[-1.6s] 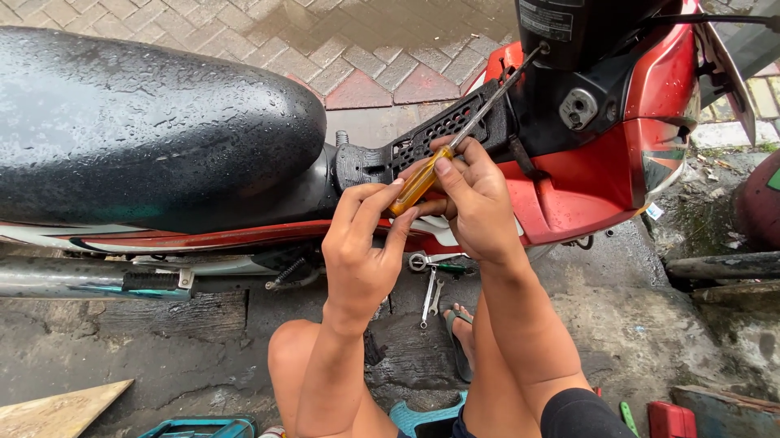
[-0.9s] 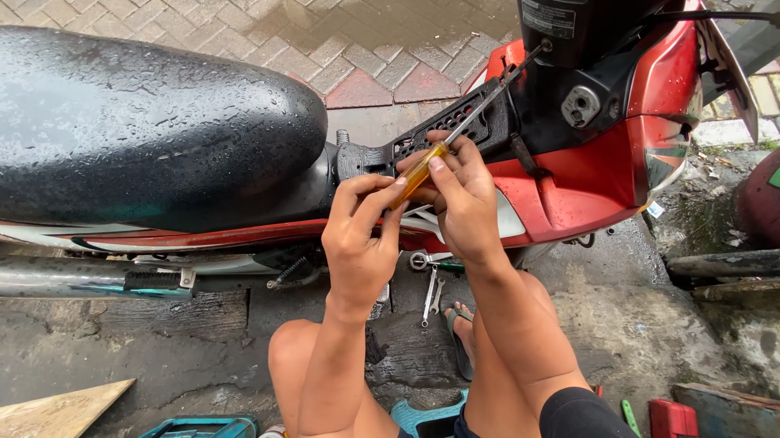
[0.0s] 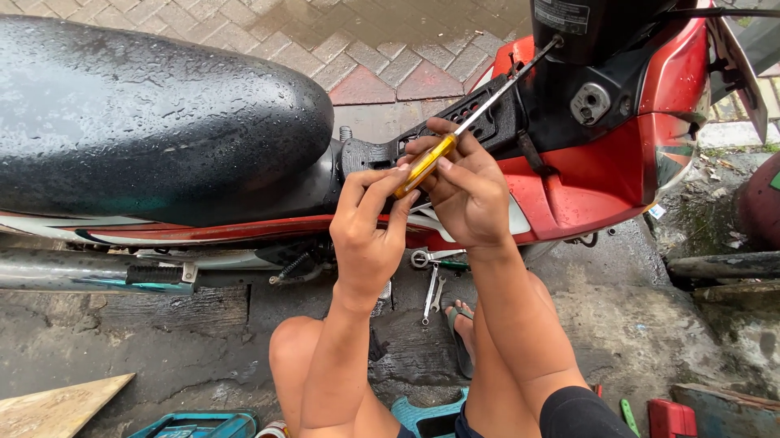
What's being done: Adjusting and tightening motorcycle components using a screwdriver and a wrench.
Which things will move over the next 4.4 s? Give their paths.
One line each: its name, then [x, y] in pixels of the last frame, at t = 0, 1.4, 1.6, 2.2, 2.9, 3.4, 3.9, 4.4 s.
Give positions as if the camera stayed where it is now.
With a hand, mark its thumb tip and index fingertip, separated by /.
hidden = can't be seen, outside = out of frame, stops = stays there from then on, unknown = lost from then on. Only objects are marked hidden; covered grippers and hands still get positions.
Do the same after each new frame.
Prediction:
yellow-handled screwdriver: [458, 133] [460, 132] [460, 136] [503, 97] [464, 134] [457, 129] [451, 125] [448, 125]
left hand: [411, 187]/[407, 171] [419, 190]/[404, 195] [424, 194]/[410, 202] [425, 201]/[412, 207] [401, 180]/[413, 226] [399, 158]/[391, 184] [383, 166]/[406, 185] [400, 176]/[407, 162]
right hand: [441, 163]/[432, 125] [444, 157]/[428, 137] [454, 152]/[430, 142] [495, 102]/[473, 145] [463, 162]/[446, 118] [442, 150]/[433, 127] [437, 147]/[431, 124] [439, 147]/[426, 118]

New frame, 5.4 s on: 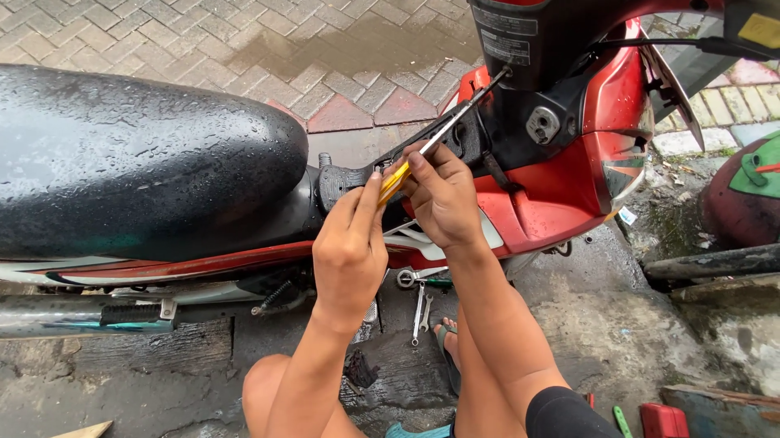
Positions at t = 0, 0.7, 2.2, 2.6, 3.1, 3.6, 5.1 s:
yellow-handled screwdriver: [424, 150] [437, 162] [429, 163] [422, 159] stops
left hand: [377, 201]/[379, 174] [395, 205]/[406, 228] [398, 213]/[387, 210] [400, 208]/[371, 194] [383, 203]/[373, 203] [394, 209]/[374, 196] [386, 203]/[374, 194]
right hand: [413, 155]/[406, 152] [429, 167]/[415, 163] [418, 177]/[410, 163] [408, 174]/[405, 159] [409, 179]/[403, 148] [415, 168]/[404, 160] [412, 179]/[404, 153]

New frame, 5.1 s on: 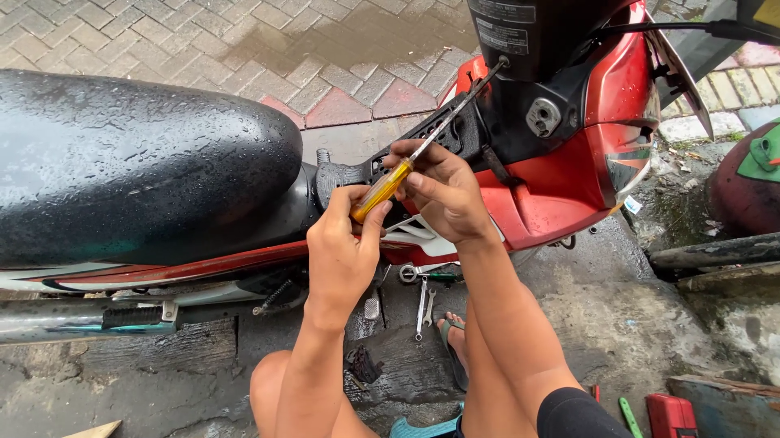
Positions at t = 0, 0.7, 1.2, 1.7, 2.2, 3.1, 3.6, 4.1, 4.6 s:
left hand: [381, 202]/[368, 193] [381, 199]/[374, 195] [380, 194]/[368, 192] [371, 203]/[353, 188] [366, 199]/[366, 195] [358, 197]/[380, 209] [359, 195]/[371, 176] [364, 200]/[380, 197] [391, 208]/[367, 174]

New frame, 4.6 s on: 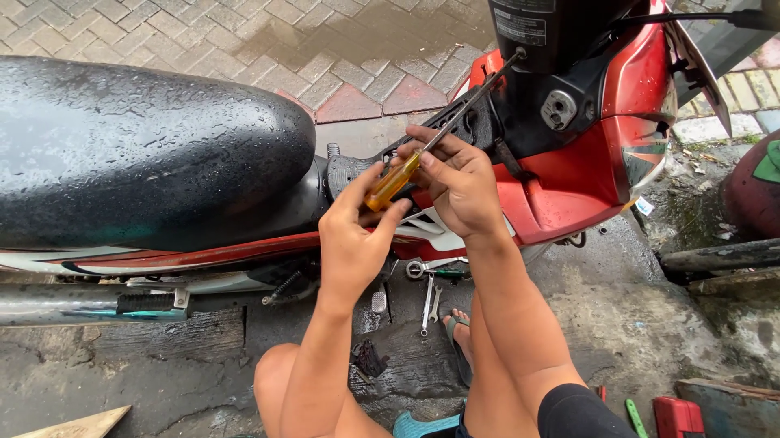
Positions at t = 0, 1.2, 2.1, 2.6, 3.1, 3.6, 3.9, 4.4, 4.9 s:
yellow-handled screwdriver: [424, 150] [428, 143] [427, 146] [434, 145] [423, 150] [443, 142] [423, 153] [403, 288] [381, 331]
left hand: [404, 197]/[381, 163] [395, 194]/[393, 177] [391, 194]/[389, 169] [379, 193]/[406, 210] [355, 194]/[379, 230] [332, 232]/[337, 264] [329, 227]/[337, 259] [304, 293]/[323, 285] [340, 306]/[355, 308]
right hand: [421, 154]/[412, 130] [436, 137]/[421, 136] [448, 120]/[434, 124] [454, 122]/[439, 126] [430, 116]/[414, 148] [428, 127]/[427, 168] [409, 139]/[401, 169] [410, 325]/[417, 310] [406, 358]/[401, 341]

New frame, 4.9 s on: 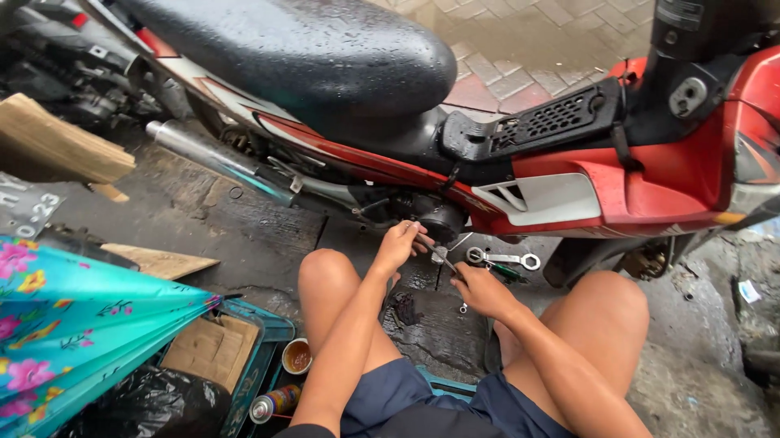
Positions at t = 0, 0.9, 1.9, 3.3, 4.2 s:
yellow-handled screwdriver: [441, 257] [434, 247] [443, 251] [582, 215] [434, 231]
left hand: [416, 224]/[426, 232] [395, 204]/[408, 208] [424, 213]/[433, 216] [445, 251]/[448, 251] [431, 222]/[440, 215]
right hand: [455, 283]/[454, 272] [457, 276]/[455, 266] [451, 285]/[457, 275] [567, 234]/[553, 235] [441, 256]/[440, 258]

